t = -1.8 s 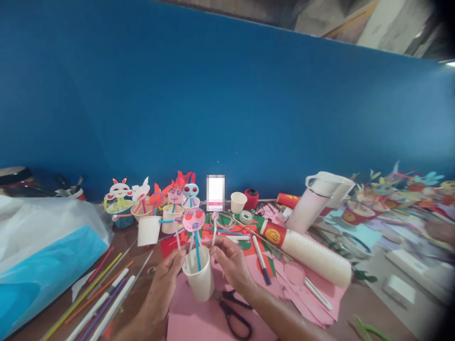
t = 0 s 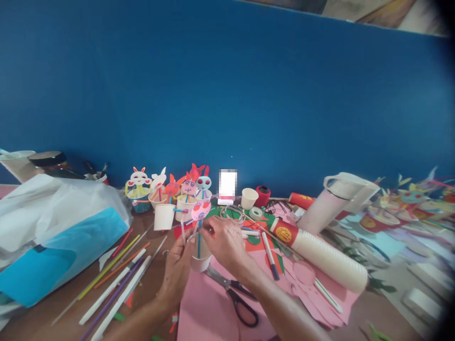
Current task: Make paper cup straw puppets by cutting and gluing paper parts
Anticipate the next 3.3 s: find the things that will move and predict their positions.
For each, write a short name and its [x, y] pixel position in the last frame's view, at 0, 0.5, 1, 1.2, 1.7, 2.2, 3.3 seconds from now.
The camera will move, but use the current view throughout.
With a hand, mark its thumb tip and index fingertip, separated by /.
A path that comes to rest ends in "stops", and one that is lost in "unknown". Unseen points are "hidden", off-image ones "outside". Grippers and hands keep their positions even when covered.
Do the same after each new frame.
paper cup puppet with pink face and straw arms: [200, 256] [201, 256] [202, 256] [199, 250] [191, 243] [190, 239] [194, 235]
left hand: [196, 237]/[196, 227] [197, 236]/[197, 228] [197, 236]/[197, 227] [193, 233]/[193, 223] [186, 228]/[187, 218] [182, 226]/[183, 219] [183, 225]/[186, 214]
right hand: [204, 229]/[205, 231] [209, 229]/[206, 231] [209, 227]/[207, 228] [212, 222]/[208, 219] [208, 230]/[208, 234] [204, 225]/[204, 231] [215, 215]/[212, 220]

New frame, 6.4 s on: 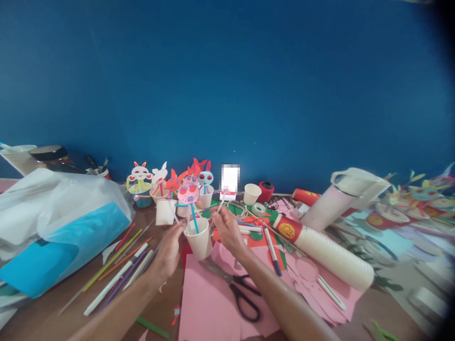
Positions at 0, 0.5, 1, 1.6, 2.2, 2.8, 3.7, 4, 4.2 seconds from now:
paper cup puppet with pink face and straw arms: [198, 238] [194, 238] [174, 247] [169, 242] [175, 241] stops
black-handled scissors: [233, 283] [233, 283] [233, 283] [233, 283] [233, 283] [232, 280] [250, 287] [253, 281] [262, 268]
large pink paper sheet: [215, 301] [215, 301] [215, 301] [215, 301] [215, 301] [215, 301] [215, 301] [235, 305] [238, 297]
small pink paper scrap: hidden hidden hidden hidden hidden hidden hidden [218, 272] [223, 263]
left hand: [188, 223]/[192, 216] [184, 221]/[190, 215] [161, 232]/[168, 226] [156, 231]/[161, 227] [149, 248]/[153, 238] [199, 273]/[206, 277] [223, 276]/[216, 288] [215, 259]/[213, 269] [211, 261]/[212, 267]
right hand: [214, 212]/[211, 215] [207, 225]/[205, 214] [213, 248]/[211, 238] [231, 249]/[227, 247] [236, 268]/[231, 267] [237, 293]/[239, 283] [269, 287]/[256, 281] [276, 286]/[261, 275] [284, 274]/[268, 265]

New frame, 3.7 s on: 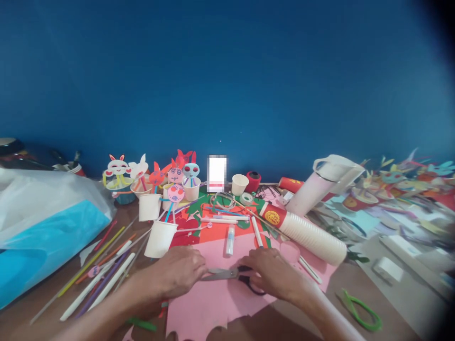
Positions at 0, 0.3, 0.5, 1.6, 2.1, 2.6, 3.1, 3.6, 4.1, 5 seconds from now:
black-handled scissors: [236, 274] [238, 269] [247, 256] [251, 252] [250, 254] [247, 258] [237, 274] [242, 267] [238, 271] [238, 272]
large pink paper sheet: [217, 296] [219, 294] [223, 285] [223, 281] [223, 288] [222, 294] [215, 299] [217, 293] stops
small pink paper scrap: hidden [196, 267] [204, 257] [191, 303] [191, 303] [191, 303] hidden hidden hidden hidden
left hand: [208, 268]/[201, 280] [201, 251]/[199, 261] [198, 253]/[199, 259] [200, 246]/[204, 247] [205, 253]/[209, 256] [200, 246]/[203, 253] [203, 241]/[204, 235] [203, 241]/[203, 235] [198, 240]/[201, 236] [215, 249]/[217, 237]
right hand: [253, 273]/[241, 268] [260, 271]/[246, 262] [268, 259]/[254, 252] [269, 258]/[260, 255] [269, 261]/[259, 258] [268, 264]/[258, 260] [259, 281]/[249, 275] [260, 269]/[255, 270] [255, 275]/[248, 273] unknown

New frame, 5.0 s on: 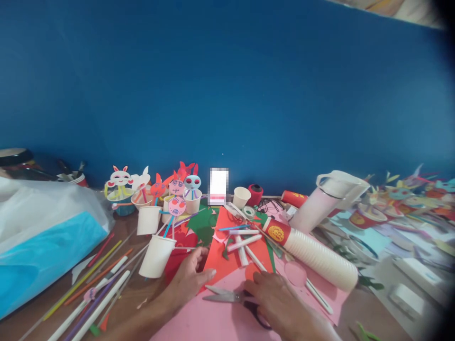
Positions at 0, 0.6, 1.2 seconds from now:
black-handled scissors: [240, 297] [240, 298] [241, 285]
left hand: [215, 269]/[218, 255] [216, 272]/[226, 260] [214, 263]/[218, 249]

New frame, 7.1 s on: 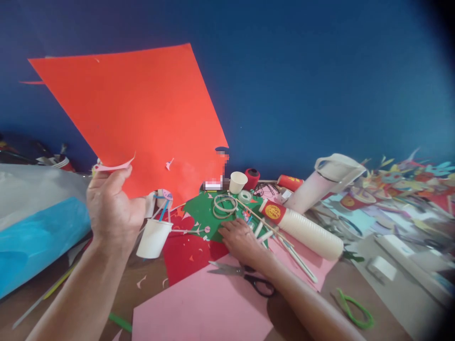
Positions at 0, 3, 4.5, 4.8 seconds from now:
black-handled scissors: [245, 273] [284, 225] [273, 211] [279, 211]
orange-red paper sheet: [139, 118] [188, 152] [229, 185] [230, 183]
left hand: [138, 165]/[133, 151] [164, 177]/[159, 170] [213, 212]/[213, 213] [205, 207]/[203, 212]
right hand: [226, 237]/[223, 237] [286, 240]/[264, 226] [262, 215]/[262, 207] [275, 213]/[272, 211]

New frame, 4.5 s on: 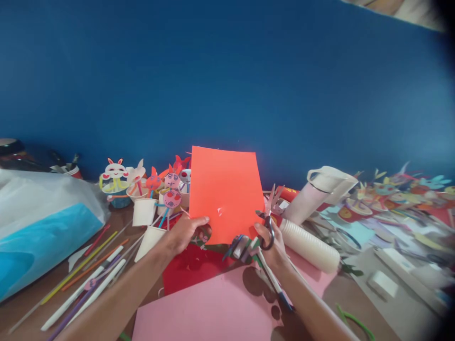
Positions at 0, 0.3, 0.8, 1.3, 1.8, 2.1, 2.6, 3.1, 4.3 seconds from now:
black-handled scissors: [268, 220] [274, 219] [277, 231] [270, 233] [265, 233] [268, 231] [272, 229] [272, 229] [228, 265]
orange-red paper sheet: [225, 194] [227, 193] [242, 199] [240, 201] [235, 207] [235, 204] [236, 204] [232, 207] [183, 186]
left hand: [210, 219]/[210, 221] [202, 215]/[201, 220] [193, 197]/[207, 202] [216, 235]/[216, 235] [214, 234]/[214, 233] [215, 237]/[213, 238] [220, 243]/[215, 252] [217, 250]/[214, 266] [211, 232]/[217, 240]
right hand: [257, 223]/[257, 216] [268, 221]/[266, 220] [266, 226]/[268, 217] [260, 227]/[263, 222] [255, 228]/[261, 220] [258, 227]/[262, 219] [261, 226]/[267, 217] [258, 230]/[263, 216] [223, 276]/[221, 272]

